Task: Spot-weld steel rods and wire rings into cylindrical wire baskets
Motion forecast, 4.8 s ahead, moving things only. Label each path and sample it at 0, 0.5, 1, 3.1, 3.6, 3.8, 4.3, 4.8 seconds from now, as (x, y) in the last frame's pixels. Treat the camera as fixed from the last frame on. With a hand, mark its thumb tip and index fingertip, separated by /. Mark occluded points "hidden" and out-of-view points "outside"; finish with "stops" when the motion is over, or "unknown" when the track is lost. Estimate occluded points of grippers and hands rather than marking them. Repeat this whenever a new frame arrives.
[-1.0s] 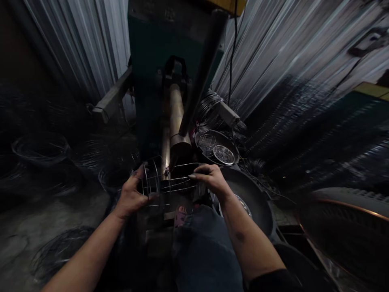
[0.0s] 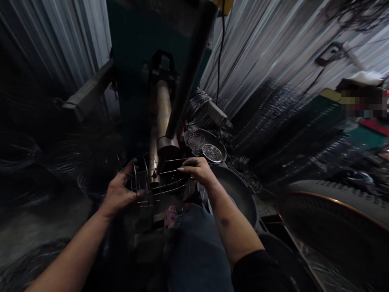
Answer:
cylindrical wire basket: (148, 182) (149, 183) (148, 192) (141, 230) (148, 225) (147, 218) (147, 200) (149, 189)
large wire ring: (171, 174) (172, 174) (173, 181) (168, 197) (177, 202) (175, 195) (174, 179) (176, 168)
left hand: (148, 188)/(135, 160) (150, 189)/(136, 162) (149, 203)/(136, 169) (144, 252)/(126, 223) unknown
right hand: (178, 169)/(182, 170) (179, 169)/(183, 170) (186, 177)/(188, 173) (163, 205)/(165, 200) (174, 194)/(175, 196) (173, 187)/(175, 192) (172, 171)/(174, 175) (171, 159)/(173, 166)

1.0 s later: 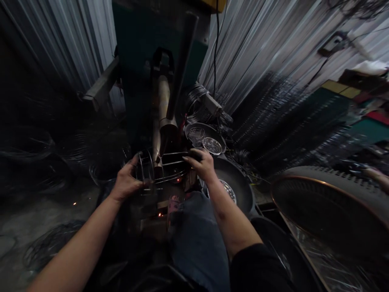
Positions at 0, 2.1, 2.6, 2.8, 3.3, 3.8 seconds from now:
cylindrical wire basket: (152, 173) (147, 203) (152, 197) (151, 191) (151, 179) (152, 171)
large wire ring: (173, 164) (169, 178) (176, 180) (175, 174) (174, 163) (175, 154)
left hand: (152, 182)/(141, 155) (149, 220)/(134, 198) unknown
right hand: (184, 160)/(186, 157) (164, 183)/(166, 180) (174, 174)/(175, 176) (173, 167)/(175, 172) (172, 156)/(174, 160) (171, 146)/(173, 151)

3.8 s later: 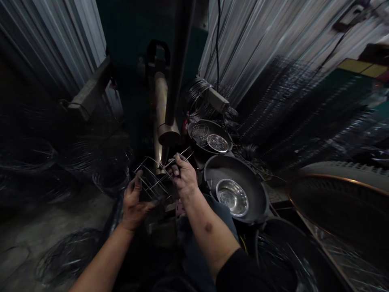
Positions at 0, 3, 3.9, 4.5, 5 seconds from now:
cylindrical wire basket: (155, 180) (144, 215) (165, 277) (168, 268) (169, 253)
large wire ring: (179, 159) (165, 181) (165, 273) (166, 226) (167, 213)
left hand: (160, 196)/(140, 171) (118, 211)/(113, 196) (162, 249)/(164, 222) (157, 190)/(158, 190) (152, 172)/(156, 169)
right hand: (174, 151)/(176, 157) (140, 217)/(141, 214) (180, 217)/(170, 212) (174, 182)/(166, 178) (170, 168)/(168, 167)

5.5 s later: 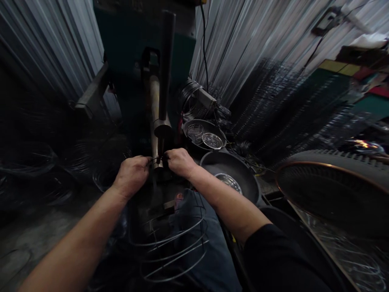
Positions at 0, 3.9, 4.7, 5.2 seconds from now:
cylindrical wire basket: (169, 231) hidden (182, 214) (159, 204)
large wire ring: (165, 199) hidden (192, 199) (177, 185)
short steel rod: hidden hidden (235, 193) (199, 194)
right hand: (167, 159)/(163, 159) (227, 187)/(227, 184) (232, 192)/(230, 191) (202, 195)/(200, 197)

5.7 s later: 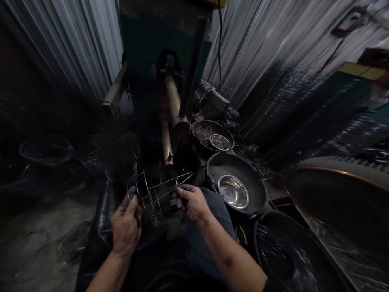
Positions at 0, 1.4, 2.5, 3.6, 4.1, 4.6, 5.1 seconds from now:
cylindrical wire basket: (152, 195) (150, 172) (150, 169) (162, 188) (168, 197) (156, 206) (149, 203)
large wire ring: (172, 183) (170, 158) (168, 157) (182, 179) (188, 188) (177, 191) (172, 188)
short steel rod: (177, 185) (172, 157) (168, 157) hidden hidden hidden hidden
short steel rod: hidden hidden hidden hidden hidden (247, 196) (217, 202)
left hand: (137, 195)/(134, 188) (139, 164)/(137, 170) (138, 158)/(137, 170) unknown
right hand: (176, 187)/(177, 190) (174, 158)/(174, 161) (149, 186)/(148, 188) (229, 184)/(229, 185) (230, 190)/(232, 191) (242, 191)/(244, 193) (217, 205)/(217, 207)

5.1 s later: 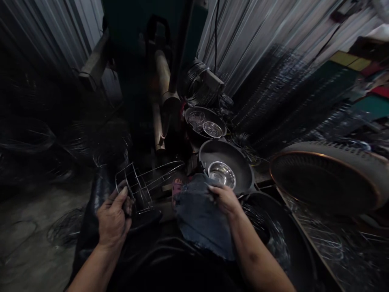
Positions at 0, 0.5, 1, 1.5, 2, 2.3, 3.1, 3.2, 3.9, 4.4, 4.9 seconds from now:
cylindrical wire basket: (140, 187) (140, 183) (151, 173) (162, 183) (159, 166) (158, 161) (146, 156) (147, 158) (145, 161) (143, 167) (95, 244)
large wire ring: (163, 172) (163, 167) (170, 159) (175, 166) (175, 157) (172, 150) (168, 140) (169, 141) (164, 139) (161, 147) (106, 185)
short steel rod: (207, 185) (168, 167) (167, 160) (170, 172) (170, 161) (168, 153) (164, 141) (164, 141) (159, 141) hidden hidden
left hand: (127, 187)/(128, 186) (128, 185)/(126, 182) (132, 180)/(129, 178) (160, 180)/(163, 172) (156, 169)/(159, 158) (156, 160)/(157, 151) (157, 146)/(155, 145) (157, 146)/(156, 146) (156, 141)/(153, 141) (158, 149)/(153, 147) outside/(63, 270)
right hand: (208, 187)/(207, 190) (170, 169)/(170, 172) (169, 161)/(170, 164) (171, 172)/(171, 175) (170, 162)/(171, 167) (169, 153)/(169, 159) (164, 140)/(166, 144) (165, 140)/(167, 144) (143, 173)/(140, 175) (142, 183)/(141, 186) (116, 243)/(126, 225)

